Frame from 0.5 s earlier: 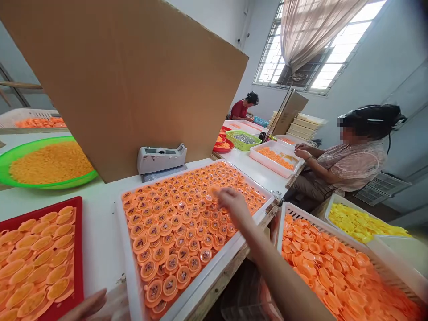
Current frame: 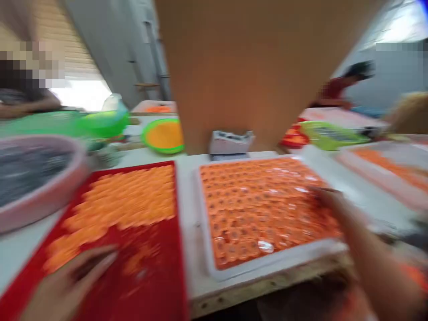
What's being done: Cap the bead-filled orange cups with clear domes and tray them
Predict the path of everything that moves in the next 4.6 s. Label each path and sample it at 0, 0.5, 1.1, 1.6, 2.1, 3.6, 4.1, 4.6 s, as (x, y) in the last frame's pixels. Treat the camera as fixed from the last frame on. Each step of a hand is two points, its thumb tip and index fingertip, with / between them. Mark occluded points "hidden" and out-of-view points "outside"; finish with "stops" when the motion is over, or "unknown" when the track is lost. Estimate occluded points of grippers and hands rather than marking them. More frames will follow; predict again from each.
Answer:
bead-filled orange cup: hidden (49, 270) (39, 290) (76, 314) (74, 317) (94, 313) (104, 298) (102, 307)
clear plastic dome: (145, 281) (145, 281) (142, 286) (131, 308) (127, 302) (130, 292) (135, 283) (135, 293)

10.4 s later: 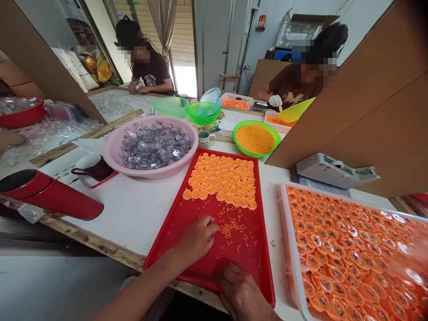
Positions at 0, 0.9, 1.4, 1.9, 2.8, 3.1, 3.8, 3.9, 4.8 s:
bead-filled orange cup: (221, 196) (221, 196) (221, 196) (221, 196) (228, 219) (228, 230) (240, 254) (240, 254) (240, 258)
handful of clear plastic domes: hidden (204, 245) (199, 264) stops
clear plastic dome: hidden hidden hidden hidden hidden (237, 272) (248, 259) (250, 258) (247, 273)
left hand: (212, 237)/(221, 234) (199, 235)/(206, 225) (163, 239)/(176, 220) (176, 234)/(185, 223) (223, 222)/(228, 222) (222, 233)/(229, 230) (240, 265)/(244, 250) (241, 265)/(245, 251) (239, 268)/(241, 262)
right hand: (221, 288)/(219, 292) (219, 287)/(216, 292) outside (231, 301)/(223, 307) (241, 286)/(227, 281) (242, 277)/(237, 279) (247, 257)/(247, 257) (249, 259)/(247, 257) (252, 275)/(239, 260)

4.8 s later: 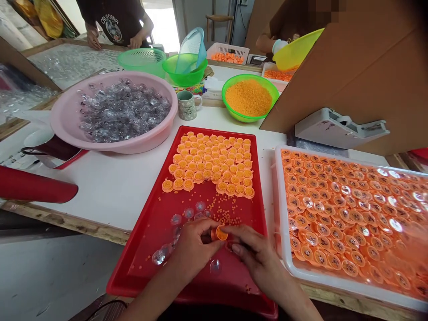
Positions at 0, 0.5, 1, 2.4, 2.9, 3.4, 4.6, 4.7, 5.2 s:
bead-filled orange cup: (221, 233) (224, 231) (230, 217) (264, 220) (411, 242) outside hidden hidden hidden
bead-filled orange cup: (231, 189) (231, 189) (231, 189) (231, 189) hidden hidden (218, 217) (216, 221) (217, 231)
clear plastic dome: (233, 242) (236, 237) (232, 223) (236, 226) (313, 227) (391, 228) hidden hidden hidden
left hand: (224, 238)/(227, 231) (228, 240)/(232, 232) (228, 235)/(234, 222) (226, 240)/(231, 233) unknown
right hand: (238, 243)/(225, 230) (235, 234)/(234, 230) (237, 233)/(236, 234) (240, 240)/(242, 237) unknown

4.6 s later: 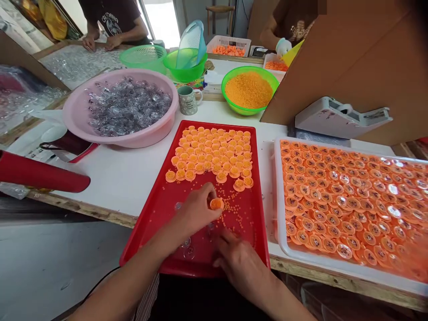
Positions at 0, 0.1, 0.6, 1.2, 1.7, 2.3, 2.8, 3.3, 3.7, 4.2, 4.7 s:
bead-filled orange cup: (217, 204) (215, 208) (214, 216) (222, 219) (229, 224) (227, 220) (229, 224) (227, 223) (226, 222) (230, 226) (231, 223)
clear plastic dome: hidden hidden (229, 228) (234, 224) (230, 221) (228, 219) (238, 221) (235, 226) (238, 223) (231, 223) (231, 218)
left hand: (220, 206)/(218, 201) (219, 210)/(217, 200) (219, 219)/(220, 205) (226, 222)/(228, 209) (231, 218)/(237, 210) (227, 211)/(231, 207) (226, 213)/(232, 209) (224, 214)/(230, 210) (224, 213)/(230, 209) (230, 233)/(239, 213) (222, 221)/(234, 215)
right hand: (222, 258)/(218, 259) (222, 255)/(218, 262) (231, 233)/(231, 223) (236, 222)/(237, 222) (230, 221)/(229, 221) (233, 227)/(235, 228) (235, 222)/(238, 224) (236, 228)/(237, 230) (239, 223)/(241, 224) (235, 225)/(235, 229) (236, 227)/(233, 220)

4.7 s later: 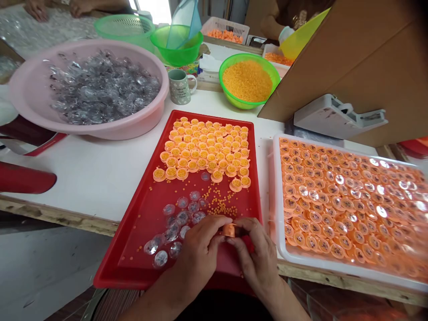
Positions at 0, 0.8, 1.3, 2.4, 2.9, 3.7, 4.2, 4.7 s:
bead-filled orange cup: (229, 230) (301, 206) hidden hidden hidden hidden hidden hidden
bead-filled orange cup: (235, 185) (235, 185) (232, 190) (204, 220) (214, 224) (220, 222) (226, 240) (226, 235)
clear plastic dome: (229, 225) (301, 203) hidden hidden hidden hidden hidden hidden
clear plastic dome: hidden hidden hidden (230, 242) (234, 233) (232, 227) (227, 236) (226, 232)
left hand: (220, 229)/(233, 222) (219, 201)/(223, 197) (232, 193)/(235, 193) (211, 217)/(214, 213) (218, 217)/(223, 213) (221, 219)/(225, 211) (232, 228)/(234, 237) (227, 225)/(235, 230)
right hand: (235, 234)/(232, 227) (306, 201)/(304, 204) (267, 224)/(262, 224) (233, 248)/(236, 237) (234, 234)/(235, 226) (232, 227)/(233, 221) (232, 231)/(223, 232) (229, 230)/(223, 233)

